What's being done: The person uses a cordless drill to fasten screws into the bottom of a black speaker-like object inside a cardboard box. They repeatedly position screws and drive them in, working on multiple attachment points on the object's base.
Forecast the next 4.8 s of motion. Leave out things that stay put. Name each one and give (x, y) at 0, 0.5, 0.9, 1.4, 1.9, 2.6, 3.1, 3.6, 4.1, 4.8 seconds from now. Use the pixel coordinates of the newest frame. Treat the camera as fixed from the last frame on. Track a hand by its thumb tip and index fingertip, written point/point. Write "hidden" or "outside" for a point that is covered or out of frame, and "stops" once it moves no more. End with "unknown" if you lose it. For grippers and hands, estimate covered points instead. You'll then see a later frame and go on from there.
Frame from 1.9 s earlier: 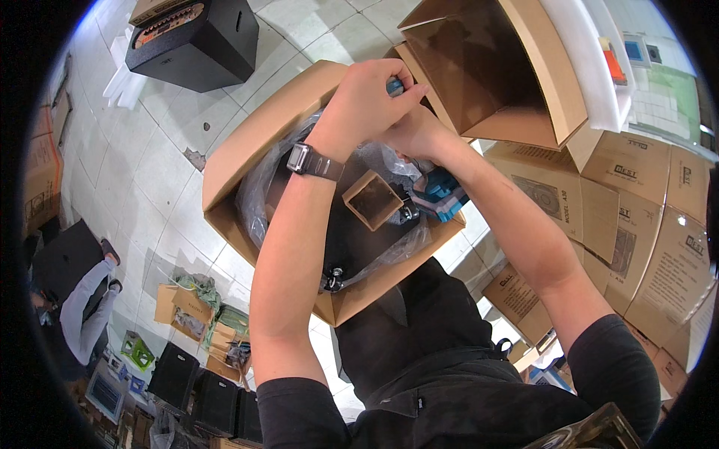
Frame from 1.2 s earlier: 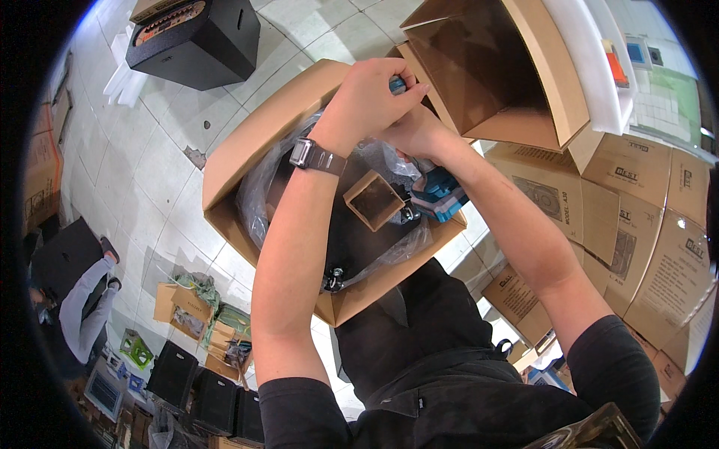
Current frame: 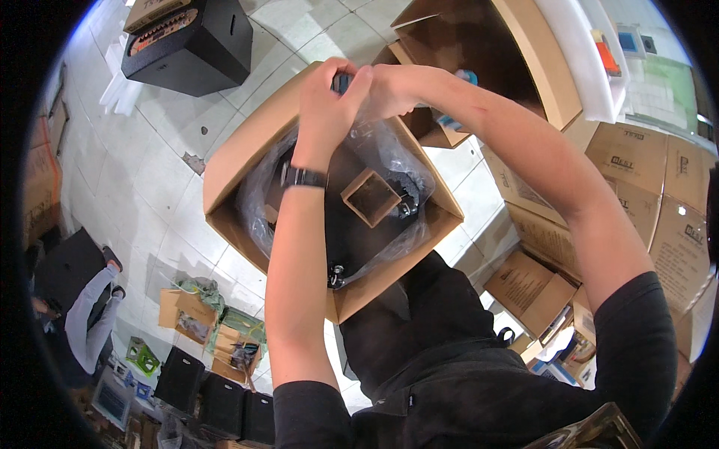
blue cordless drill: (343, 84) (397, 95) (396, 81) (475, 179) (469, 232) (460, 249) (451, 271) (455, 271) (433, 248) (380, 186)
small open cardboard screw box: (371, 198) (371, 198) (371, 198) (371, 198) (371, 196) (358, 210) stops
small dark screw: hidden hidden hidden hidden hidden hidden (348, 217) (361, 211) (353, 172) (350, 139)
left hand: (361, 71)/(351, 76) (377, 196)/(374, 192) (374, 190)/(374, 191) (373, 191)/(373, 194) (370, 195)/(368, 199) (362, 209)/(360, 213) (335, 212)/(332, 208) (346, 202)/(345, 199) (339, 166)/(348, 167) (336, 139)/(344, 142)
right hand: (371, 120)/(373, 109) (403, 114)/(386, 97) (404, 115)/(395, 95) (461, 201)/(460, 158) (459, 256)/(457, 215) (453, 268)/(450, 226) (441, 286)/(436, 271) (443, 282)/(437, 263) (431, 241)/(418, 205) (383, 213)/(387, 153)

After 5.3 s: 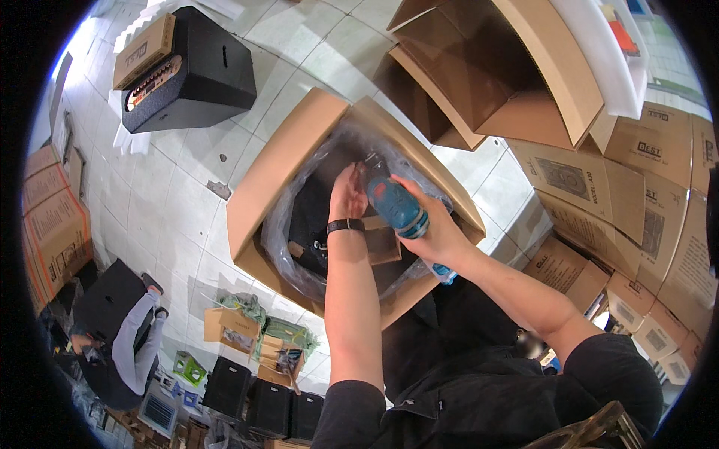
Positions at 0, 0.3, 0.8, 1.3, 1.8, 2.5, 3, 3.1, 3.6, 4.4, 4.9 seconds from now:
blue cordless drill: (394, 205) (392, 194) (397, 192) (376, 135) (370, 148) (371, 143) (372, 139) (372, 139) (374, 142) (344, 144) (346, 151)
left hand: (351, 163)/(359, 164) (345, 163)/(354, 162) (351, 158)/(352, 160) (393, 145)/(381, 133) (392, 161)/(374, 151) (387, 156)/(372, 145) (390, 154)/(378, 142) (391, 154)/(379, 142) (390, 156)/(379, 144) (355, 144)/(344, 136) (386, 232)/(382, 223)
right hand: (397, 228)/(393, 177) (395, 217)/(388, 173) (393, 214)/(389, 171) (370, 180)/(364, 160) (358, 183)/(371, 180) (360, 180)/(376, 184) (376, 180)/(374, 176) (377, 180)/(374, 174) (355, 180)/(368, 171) (378, 146)/(347, 138) (379, 170)/(365, 156)

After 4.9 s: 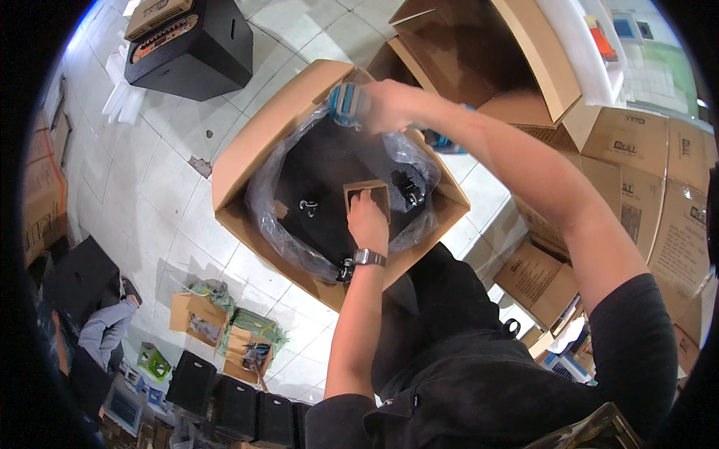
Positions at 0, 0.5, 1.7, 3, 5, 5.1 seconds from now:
blue cordless drill: (349, 107) (383, 113) (467, 227) (450, 207) (410, 123) (410, 123)
small dark screw: hidden hidden (354, 179) (378, 147) hidden hidden
left hand: (374, 202)/(370, 193) (378, 199)/(372, 195) (338, 177)/(353, 174) (367, 145)/(376, 151) (354, 118)/(348, 115) (353, 116)/(348, 113)
right hand: (379, 125)/(366, 116) (403, 119)/(375, 110) (453, 235)/(443, 196) (453, 209)/(436, 169) (412, 148)/(403, 123) (411, 148)/(402, 123)

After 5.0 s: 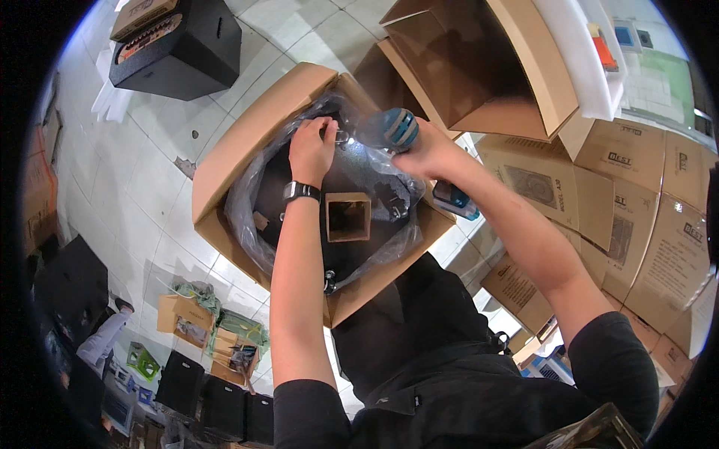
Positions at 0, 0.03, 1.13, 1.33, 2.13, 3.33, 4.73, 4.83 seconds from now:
blue cordless drill: (393, 130) (393, 131) (393, 109) (391, 106) (390, 110) (415, 133) (428, 271) (426, 274)
left hand: (335, 123)/(330, 119) (334, 121)/(329, 117) (413, 119)/(398, 113) (409, 116)/(394, 111) (401, 116)/(388, 103) (359, 205)/(359, 207) (305, 236)/(313, 230) (305, 237)/(314, 232)
right hand: (394, 157)/(385, 130) (394, 157)/(385, 130) (390, 147)/(383, 134) (389, 147)/(382, 132) (406, 119)/(389, 110) (416, 117)/(386, 123) (418, 277)/(402, 248) (417, 278)/(400, 251)

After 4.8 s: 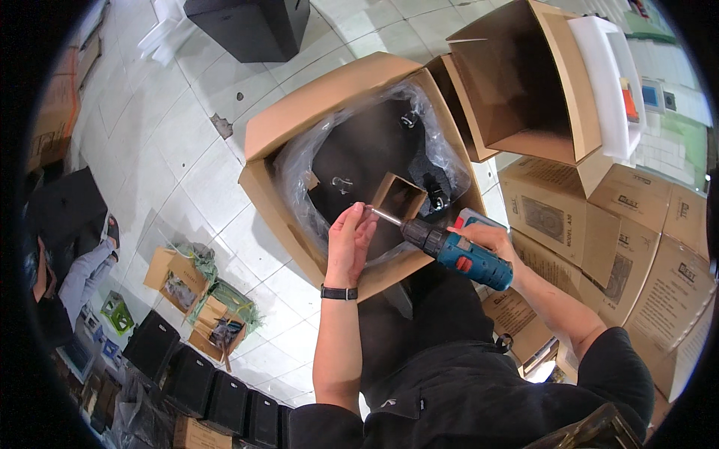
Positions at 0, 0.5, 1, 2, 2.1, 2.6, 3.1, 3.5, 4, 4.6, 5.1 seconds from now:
blue cordless drill: (467, 258) (449, 271) (457, 269) (462, 264) (461, 264) (459, 266) (455, 267) (455, 269) (453, 270) stops
black caster wheel: (342, 185) (342, 185) (342, 185) (308, 190) (307, 191) (306, 190) (306, 190) (306, 190) (312, 187) (306, 187) (304, 188)
small dark screw: (367, 207) (355, 217) (360, 200) (383, 192) (384, 192) (383, 192) (380, 193) (380, 195) stops
left hand: (354, 207)/(362, 205) (347, 214)/(358, 212) (294, 189)/(279, 177) (303, 198)/(300, 180) (304, 194)/(299, 180) (308, 187)/(298, 180) (308, 188)/(298, 181) (308, 188)/(298, 181) (306, 197)/(306, 170) (303, 193)/(302, 177) (301, 194)/(300, 178)
right hand: (458, 261)/(447, 233) (450, 264)/(432, 240) (451, 268)/(444, 238) (458, 265)/(453, 237) (457, 265)/(453, 237) (455, 268)/(451, 238) (453, 267)/(448, 240) (451, 269)/(447, 241) (447, 272)/(445, 241) stops

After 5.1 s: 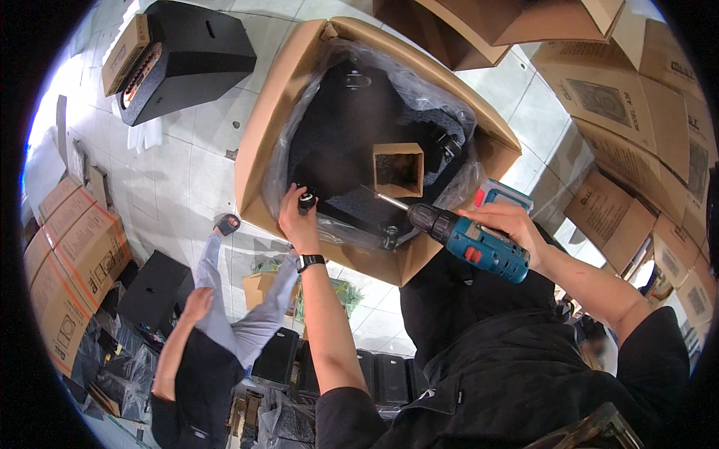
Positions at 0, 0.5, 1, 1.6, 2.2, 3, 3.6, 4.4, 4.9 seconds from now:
blue cordless drill: (480, 247) (464, 247) (383, 225) (349, 210) (329, 205) (295, 201) (298, 190) (297, 182) (303, 180)
small dark screw: (370, 190) (349, 193) (293, 191) hidden hidden hidden hidden hidden hidden
left hand: (313, 200)/(302, 189) (321, 202)/(302, 185) (328, 196)/(304, 191) (333, 192)/(310, 186) (330, 191)/(309, 184) (320, 184)/(305, 167) (313, 194)/(300, 183) (274, 222)/(267, 208) (281, 225)/(275, 213)
right hand: (479, 250)/(461, 212) (460, 253)/(442, 211) (385, 243)/(362, 203) (357, 226)/(333, 199) (340, 218)/(324, 201) (314, 215)/(295, 192) (315, 204)/(303, 184) (315, 207)/(307, 180) (321, 205)/(310, 179)

